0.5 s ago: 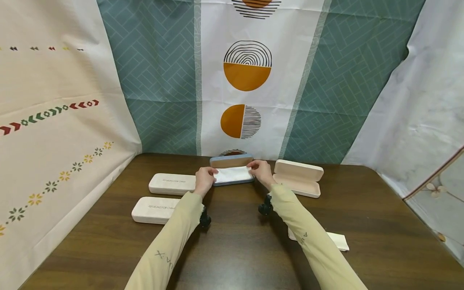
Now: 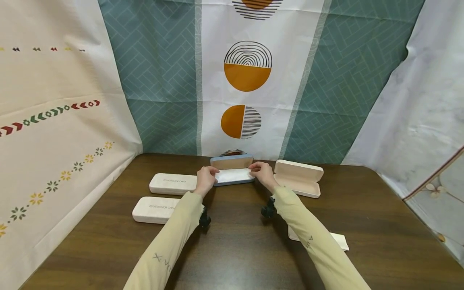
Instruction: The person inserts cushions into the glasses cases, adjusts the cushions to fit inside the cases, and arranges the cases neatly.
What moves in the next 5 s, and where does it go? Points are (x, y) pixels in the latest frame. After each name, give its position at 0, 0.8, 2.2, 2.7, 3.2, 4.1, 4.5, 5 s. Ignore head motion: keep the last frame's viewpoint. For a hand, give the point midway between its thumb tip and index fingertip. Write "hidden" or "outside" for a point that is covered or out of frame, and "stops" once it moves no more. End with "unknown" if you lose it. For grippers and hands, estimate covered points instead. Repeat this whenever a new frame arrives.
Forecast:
blue glasses case: (232, 169) (233, 171) (234, 171) (233, 174) (234, 174) (234, 178) (235, 179) (239, 184)
left hand: (215, 177) (216, 177) (216, 164) (214, 167) (214, 168) (214, 174) (215, 177) (218, 181)
right hand: (247, 171) (249, 177) (251, 162) (251, 167) (250, 166) (249, 176) (251, 175) (256, 181)

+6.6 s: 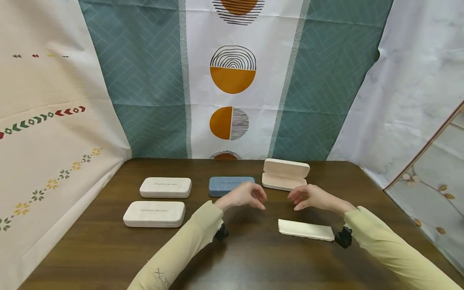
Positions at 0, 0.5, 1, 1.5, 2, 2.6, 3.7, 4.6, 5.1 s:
cream folded cushion cloth: (306, 230) (306, 230) (312, 226) (310, 226) (301, 205) (293, 191) (288, 179) stops
left hand: (263, 205) (282, 219) (283, 221) (281, 220) (277, 198) (269, 186) (265, 178) stops
right hand: (290, 204) (315, 223) (320, 227) (322, 227) (313, 205) (307, 190) (302, 180) (301, 183) (301, 184)

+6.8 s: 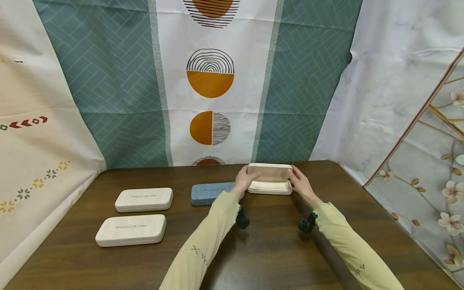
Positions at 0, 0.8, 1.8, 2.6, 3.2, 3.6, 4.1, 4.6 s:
white patterned glasses case: (270, 179) (270, 181) (269, 183) (273, 185) (275, 188) (275, 189) (275, 188) (280, 192)
left hand: (252, 169) (252, 171) (252, 173) (254, 179) (257, 182) (257, 184) (256, 189) (261, 195)
right hand: (289, 168) (289, 171) (289, 174) (291, 176) (292, 179) (292, 180) (291, 186) (295, 188)

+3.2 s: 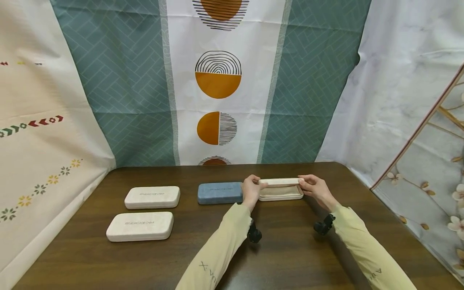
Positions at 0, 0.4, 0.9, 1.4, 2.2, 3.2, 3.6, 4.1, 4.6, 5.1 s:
white patterned glasses case: (281, 188) (281, 189) (281, 189) (285, 192) (287, 195) (287, 203) (285, 207) (277, 211) (264, 214) (249, 217)
left hand: (263, 182) (263, 184) (262, 189) (267, 195) (268, 198) (267, 206) (265, 210) (256, 213) (242, 217) (224, 219)
right hand: (297, 180) (298, 181) (297, 187) (300, 188) (303, 192) (304, 199) (302, 202) (295, 206) (284, 210) (268, 213)

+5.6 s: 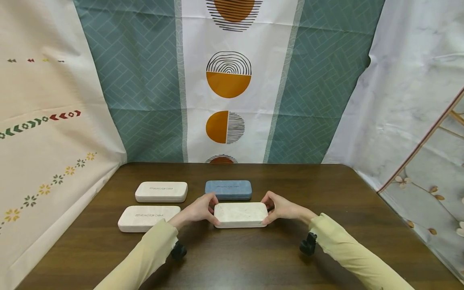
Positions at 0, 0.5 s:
white patterned glasses case: (241, 215) (230, 216)
left hand: (217, 214) (206, 214)
right hand: (261, 213) (250, 214)

